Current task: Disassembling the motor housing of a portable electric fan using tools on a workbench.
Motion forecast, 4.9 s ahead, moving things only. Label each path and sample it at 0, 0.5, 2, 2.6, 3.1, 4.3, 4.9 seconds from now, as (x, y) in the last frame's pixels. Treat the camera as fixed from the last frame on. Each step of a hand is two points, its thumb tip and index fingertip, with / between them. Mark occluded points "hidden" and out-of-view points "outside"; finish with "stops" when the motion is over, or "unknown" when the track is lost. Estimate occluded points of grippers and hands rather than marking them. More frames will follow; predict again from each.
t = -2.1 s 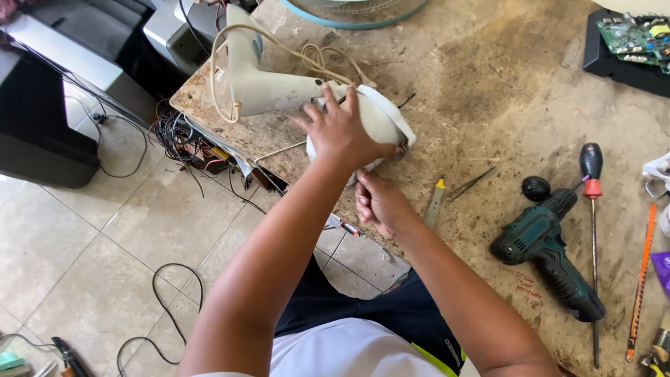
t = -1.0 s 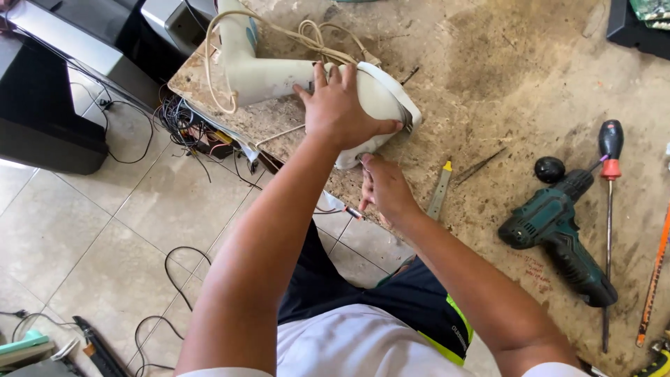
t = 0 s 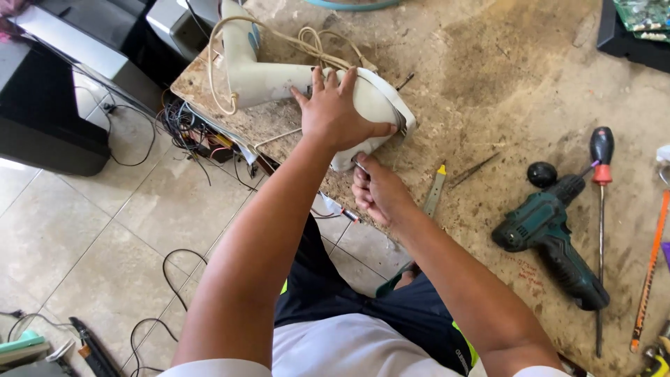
grey utility knife with yellow tip: (434, 191) (434, 191) (388, 185) (377, 179) (375, 182) (378, 177) (382, 174)
small white oscillation knob: (361, 167) (362, 168) (363, 161) (386, 163) (394, 164) (395, 165) (389, 163)
left hand: (395, 129)/(354, 67) (397, 127)/(361, 64) (370, 164)/(376, 165) (392, 165)/(404, 164) (402, 172)/(405, 166) (396, 167)/(408, 166) (390, 164)/(402, 175)
right hand: (359, 158)/(365, 177) (363, 158)/(363, 181) (386, 193)/(382, 171) (374, 187)/(385, 173) (374, 196)/(384, 178) (378, 191)/(375, 175) (382, 192)/(380, 173)

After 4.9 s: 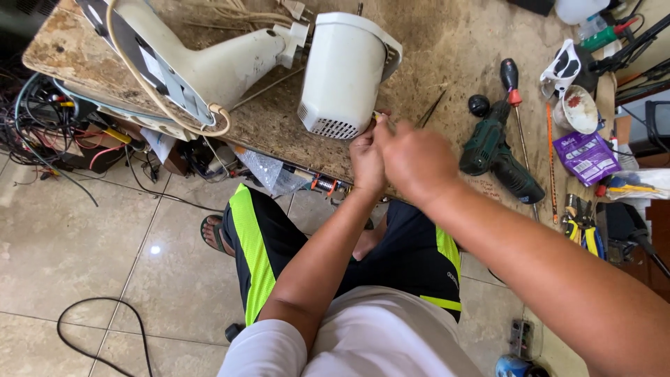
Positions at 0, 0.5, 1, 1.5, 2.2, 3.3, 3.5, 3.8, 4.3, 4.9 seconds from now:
white fan body with base, motor and cord: (230, 65) (230, 65) (230, 65) (227, 65) (194, 16) (182, 32) (179, 22) (173, 21) (171, 25) (166, 29)
white plastic motor cover: (343, 76) (343, 76) (343, 76) (364, 73) (334, 71) (339, 68) (338, 72) (334, 69) (332, 68) (322, 77)
grey utility knife with yellow tip: (386, 126) (396, 131) (406, 137) (416, 139) (428, 141) stops
small white oscillation knob: (378, 115) (377, 116) (376, 117) (388, 122) (321, 133) (335, 128) (369, 149) (420, 179) (427, 142) (410, 140)
left hand: (379, 116)/(394, 125) (380, 124)/(389, 122) (381, 120)/(392, 123) (377, 78)/(332, 47) (381, 88)/(327, 22) (385, 83)/(325, 11) (382, 82)/(321, 17) (380, 84)/(323, 12) (378, 77)/outside (416, 140)/(407, 134)
right hand: (390, 144)/(380, 125) (387, 139)/(383, 139) (417, 149)/(406, 139) (397, 102)/(380, 118) (317, 120)/(325, 148) (332, 122)/(347, 140) (363, 179)/(373, 209) (420, 187)/(408, 173) (423, 153)/(418, 136) (412, 157)/(420, 138)

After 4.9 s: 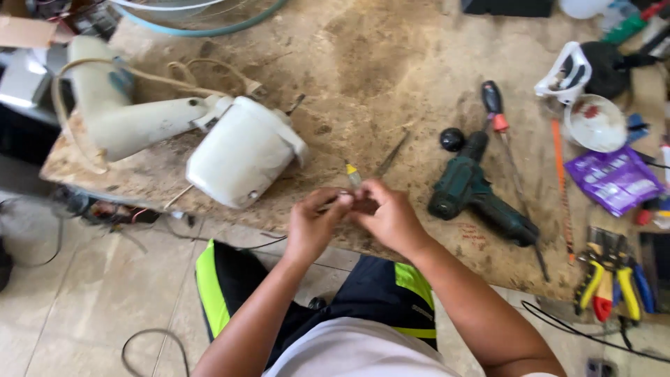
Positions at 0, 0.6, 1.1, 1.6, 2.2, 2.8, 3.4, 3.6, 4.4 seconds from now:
small white oscillation knob: (344, 196) (349, 178) (346, 164) (345, 169) (355, 174) (354, 172) (356, 176) stops
blue-handled cutting pliers: (638, 281) (633, 274) (630, 269) (636, 269) (640, 266) (543, 233) (395, 182) stops
left hand: (346, 197)/(342, 190) (351, 181)/(350, 175) (346, 169)/(348, 159) (347, 170)/(344, 163) (361, 178)/(354, 167) (358, 175)/(353, 167) (361, 177)/(358, 169) stops
right hand: (347, 214)/(354, 193) (616, 256)/(624, 258) (637, 281)/(636, 284) (639, 267)/(650, 257) (641, 268)/(644, 259) unknown

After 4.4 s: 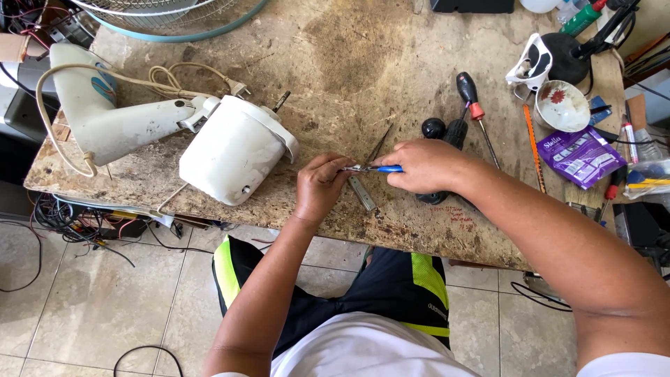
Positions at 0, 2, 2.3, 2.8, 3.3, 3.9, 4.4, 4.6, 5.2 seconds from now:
white fan body with base, motor and cord: (131, 126) (131, 126) (131, 126) (131, 126) (131, 126) (143, 123) (164, 113) (165, 106) (175, 77)
white plastic motor cover: (232, 151) (232, 151) (232, 151) (232, 151) (232, 151) (238, 152) (240, 154) (240, 152) (266, 131)
small white oscillation knob: (351, 169) (333, 132) hidden hidden hidden hidden hidden hidden hidden
blue-handled cutting pliers: (385, 169) (487, 141) (509, 143) (509, 154) stops
left hand: (356, 169)/(353, 163) (334, 133)/(334, 130) (347, 100)/(347, 101) outside (207, 113)/(175, 61) (249, 208)/(193, 158) (125, 93)/(173, 126) (121, 83)/(176, 112) (149, 89)/(194, 66)
right hand: (395, 174)/(381, 166) (478, 154)/(471, 146) (500, 145)/(509, 131) (503, 178)/(520, 151) (359, 188)/(360, 171) (281, 136)/(285, 128) (283, 157)/(294, 139) (290, 165)/(294, 145) (335, 144)/(326, 137)

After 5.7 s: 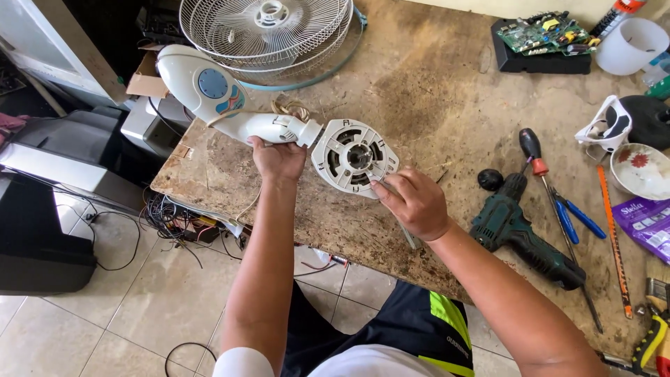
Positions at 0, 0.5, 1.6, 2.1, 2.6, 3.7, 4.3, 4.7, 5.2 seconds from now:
white fan body with base, motor and cord: (267, 128) (259, 133) (245, 138) (265, 136) (270, 149) stops
grey utility knife with yellow tip: (407, 235) (407, 235) (407, 235) (407, 235) (407, 235) (344, 226) (338, 223) stops
metal tweezers: (440, 177) (440, 177) (440, 177) (440, 177) (426, 193) (395, 179) (379, 183) (374, 184) (370, 181)
left hand: (249, 137)/(278, 118) (247, 145)/(276, 125) (245, 154)/(272, 134) (261, 150)/(285, 138) (254, 178)/(240, 173) (344, 240)/(338, 222) (338, 236)/(333, 224) (343, 237)/(334, 223) (340, 234)/(334, 216)
right hand: (382, 190)/(375, 184) (373, 214)/(391, 169) (365, 203)/(379, 182) (363, 205)/(378, 184) (413, 204)/(411, 185) (407, 177)/(398, 175) (391, 179)/(380, 181) (385, 181)/(374, 181) (379, 178)/(368, 178)

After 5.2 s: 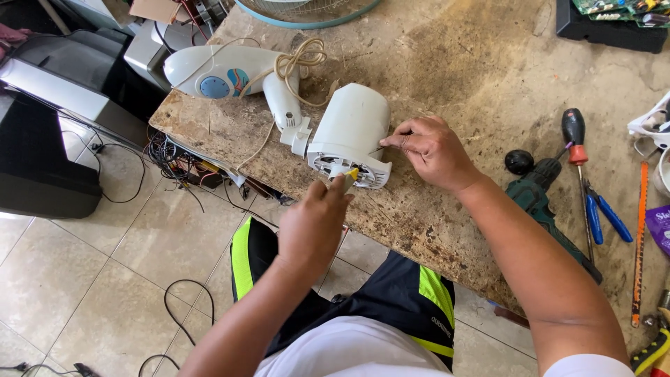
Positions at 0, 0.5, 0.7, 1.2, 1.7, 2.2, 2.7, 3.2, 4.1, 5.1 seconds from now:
white plastic motor cover: (353, 124) (353, 124) (353, 124) (353, 124) (353, 124) (353, 124) (353, 124) (352, 125) (384, 82) outside
grey utility knife with yellow tip: (347, 183) (336, 168) (337, 167) (336, 171) (334, 169) (353, 205) (428, 190) (411, 191) stops
metal tweezers: (387, 147) (383, 142) (383, 138) (380, 136) (378, 134) (418, 111) (430, 112) (453, 130) stops
left hand: (346, 200)/(341, 180) (330, 173)/(334, 161) (328, 172)/(332, 161) (326, 176)/(332, 163) (327, 173)/(336, 159) (355, 220)/(355, 198) (430, 203)/(429, 185) (308, 115)/(294, 139) (293, 141)/(302, 145) (309, 119)/(305, 133)
right hand: (397, 144)/(385, 143) (395, 142)/(380, 149) (391, 143)/(376, 150) (389, 145)/(375, 151) (387, 155)/(378, 156) (431, 126)/(424, 123) (431, 116)/(437, 101) (358, 99)/(387, 104) (397, 52)/(430, 41) outside

